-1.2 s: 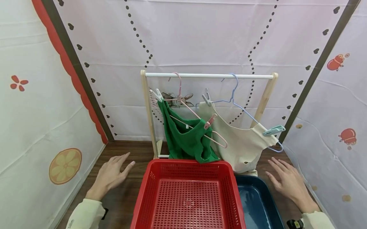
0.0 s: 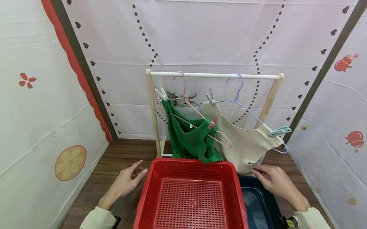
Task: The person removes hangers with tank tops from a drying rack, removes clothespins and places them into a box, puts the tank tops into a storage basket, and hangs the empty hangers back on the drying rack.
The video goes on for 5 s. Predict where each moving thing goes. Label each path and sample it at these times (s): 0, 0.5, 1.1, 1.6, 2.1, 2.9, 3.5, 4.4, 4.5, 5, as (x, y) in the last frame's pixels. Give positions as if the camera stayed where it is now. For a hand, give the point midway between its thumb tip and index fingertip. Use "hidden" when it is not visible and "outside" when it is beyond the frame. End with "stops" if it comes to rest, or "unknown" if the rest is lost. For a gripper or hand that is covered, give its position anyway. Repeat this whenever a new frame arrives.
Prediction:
left hand: (139, 164) (141, 168) (145, 172) stops
right hand: (244, 170) (237, 169) (229, 167) (224, 164) (221, 152) (211, 138) (206, 131) (199, 130) stops

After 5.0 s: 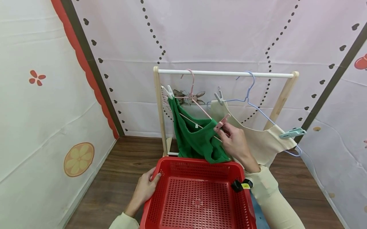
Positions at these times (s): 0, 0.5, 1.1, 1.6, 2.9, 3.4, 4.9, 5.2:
pink wire hanger: (192, 97) (192, 96) (194, 94) (198, 90) (214, 94) (220, 95) (232, 88) (236, 86)
green tank top: (197, 139) (196, 138) (197, 138) (199, 137) (209, 142) (214, 144) (215, 147) (217, 148)
white clothespin: (169, 92) (169, 90) (169, 88) (171, 84) (179, 86) (182, 86) (180, 79) (182, 76)
pink clothespin: (222, 123) (223, 122) (227, 120) (233, 119) (257, 128) (267, 133) (280, 136) (286, 136)
right hand: (208, 129) (209, 128) (212, 127) (216, 126) (237, 137) (247, 141) (261, 144) (266, 145)

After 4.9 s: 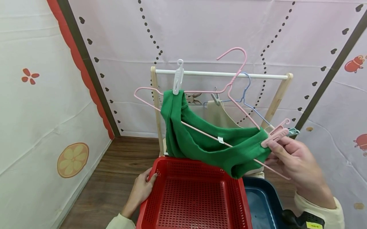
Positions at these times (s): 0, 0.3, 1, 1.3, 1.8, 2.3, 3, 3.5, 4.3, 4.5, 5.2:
pink wire hanger: (229, 89) (233, 87) (246, 80) (256, 75) (264, 72) (255, 84) (244, 98) (230, 113) (216, 126) (214, 127) (208, 136)
green tank top: (212, 147) (214, 148) (219, 152) (223, 154) (223, 159) (220, 166) (215, 177) (209, 181) (202, 184) (201, 183) (198, 187)
white clothespin: (178, 79) (180, 76) (184, 65) (192, 52) (197, 48) (194, 64) (190, 83) (185, 103) (178, 120) (178, 121) (177, 134)
pink clothespin: (275, 135) (281, 136) (300, 138) (312, 138) (320, 140) (309, 144) (294, 150) (274, 156) (254, 158) (250, 157) (243, 157)
right hand: (257, 144) (262, 144) (281, 148) (292, 148) (301, 150) unknown

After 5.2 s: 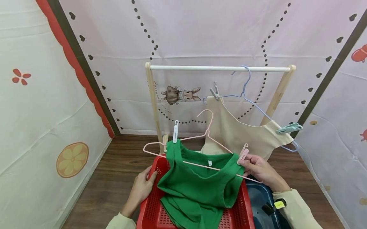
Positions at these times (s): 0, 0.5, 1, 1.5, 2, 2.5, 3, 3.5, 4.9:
pink wire hanger: (208, 134) (206, 136) (206, 137) (202, 142) (201, 143) (200, 144) (199, 145) (198, 146) (197, 148)
white clothespin: (175, 132) (176, 134) (177, 135) (174, 143) (172, 145) (171, 146) (170, 148) (168, 150) (168, 152)
pink clothespin: (243, 155) (240, 157) (237, 158) (234, 160) (233, 159) stops
left hand: (150, 167) (151, 167) (150, 167) (150, 167) (150, 168) (149, 167) (144, 163) (152, 147) (164, 148)
right hand: (231, 162) (227, 163) (224, 165) (222, 166) (222, 167) (221, 167) stops

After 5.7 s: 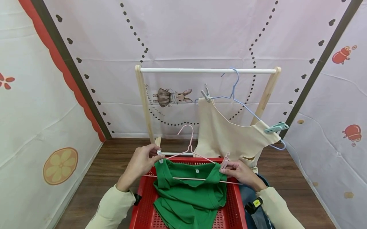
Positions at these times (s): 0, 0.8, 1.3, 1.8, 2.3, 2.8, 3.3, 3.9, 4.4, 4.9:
green tank top: (189, 193) (190, 192) (189, 193) (190, 193) (190, 193) (190, 193) (190, 194) (192, 199) (192, 204) (183, 187)
white clothespin: (160, 156) (158, 153) (160, 150) (168, 149) (176, 153) (190, 156) (201, 161) (213, 171) (223, 176) (230, 181)
left hand: (156, 154) (154, 153) (156, 148) (165, 149) (172, 151) (183, 156) (193, 159) (207, 170) (216, 174) (225, 180)

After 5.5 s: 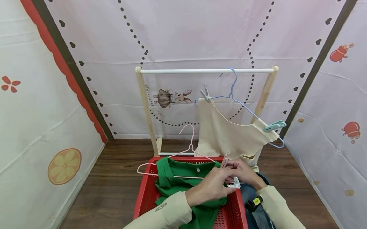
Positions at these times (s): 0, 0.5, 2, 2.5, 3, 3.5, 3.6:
white clothespin: (235, 183) (238, 186) (242, 191) stops
left hand: (229, 181) (231, 185) (235, 190) stops

